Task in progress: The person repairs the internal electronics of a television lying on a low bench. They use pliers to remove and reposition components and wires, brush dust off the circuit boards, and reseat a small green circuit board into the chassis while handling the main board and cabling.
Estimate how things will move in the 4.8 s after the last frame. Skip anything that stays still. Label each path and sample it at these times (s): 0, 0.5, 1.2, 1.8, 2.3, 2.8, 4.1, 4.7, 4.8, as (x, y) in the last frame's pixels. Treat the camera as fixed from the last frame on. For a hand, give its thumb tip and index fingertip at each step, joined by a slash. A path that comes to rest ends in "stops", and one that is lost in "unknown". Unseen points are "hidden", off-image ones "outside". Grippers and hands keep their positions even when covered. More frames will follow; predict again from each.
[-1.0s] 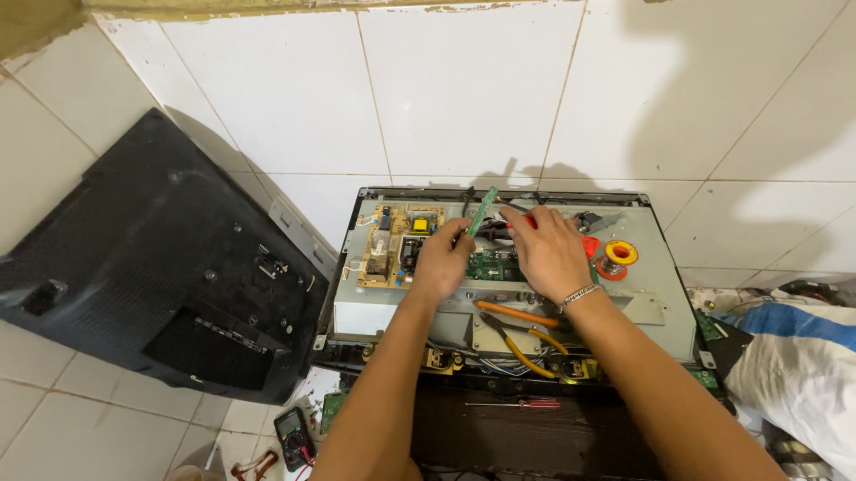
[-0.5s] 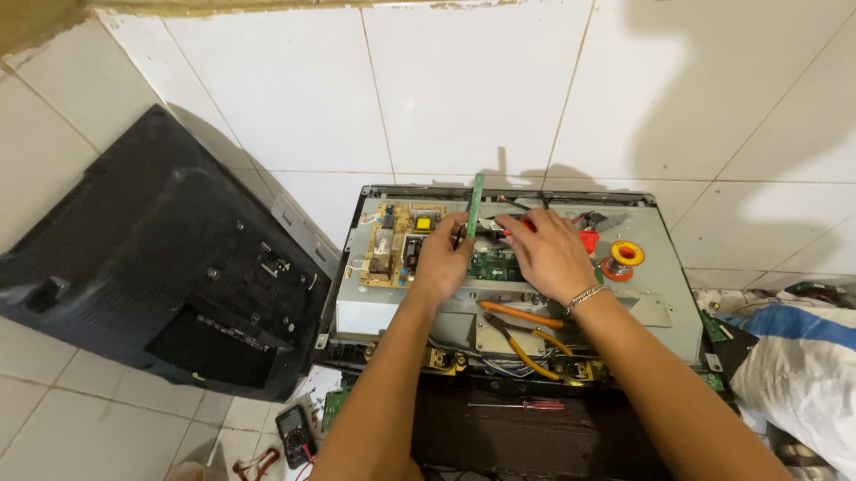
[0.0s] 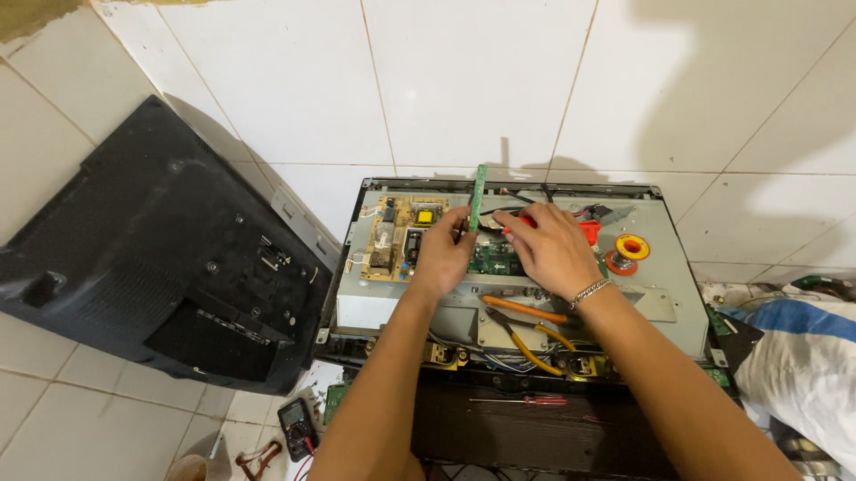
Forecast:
red utility knife: (550, 226) (551, 227) (551, 228) (553, 231) (549, 231) (549, 235) (553, 261) stops
right hand: (512, 233)/(501, 217) (514, 233)/(502, 215) (512, 234)/(501, 216) (515, 231)/(505, 214) (512, 233)/(501, 217) (516, 231)/(505, 214) (529, 252)/(530, 242) (562, 324)/(565, 314) (559, 325)/(560, 305)

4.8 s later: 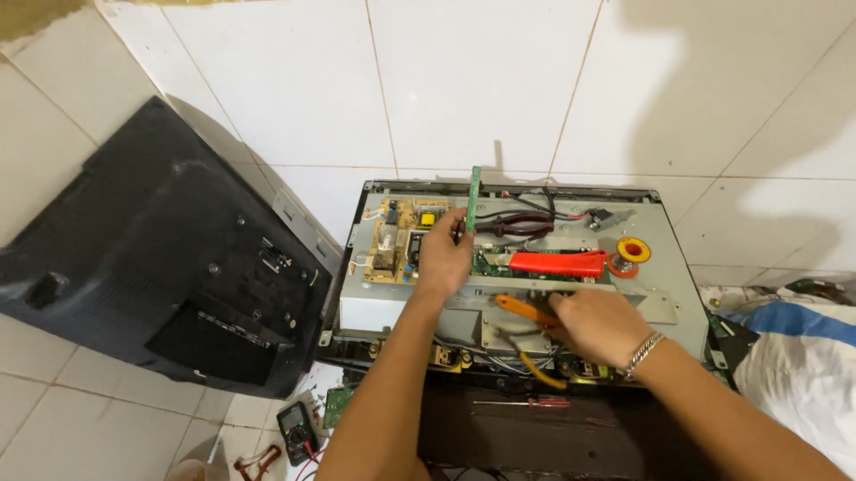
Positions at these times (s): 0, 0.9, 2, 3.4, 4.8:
red utility knife: (552, 263) (552, 263) (552, 263) (552, 263) (594, 306)
orange-handled brush: (538, 314) (542, 332) (594, 237) (564, 345) (557, 342)
yellow-handled cutting pliers: (531, 355) (519, 367) (515, 336) stops
right hand: (561, 330)/(563, 310) (551, 332)/(555, 323) (562, 242)/(571, 236) (564, 336)/(557, 314) (572, 310)/(562, 284)

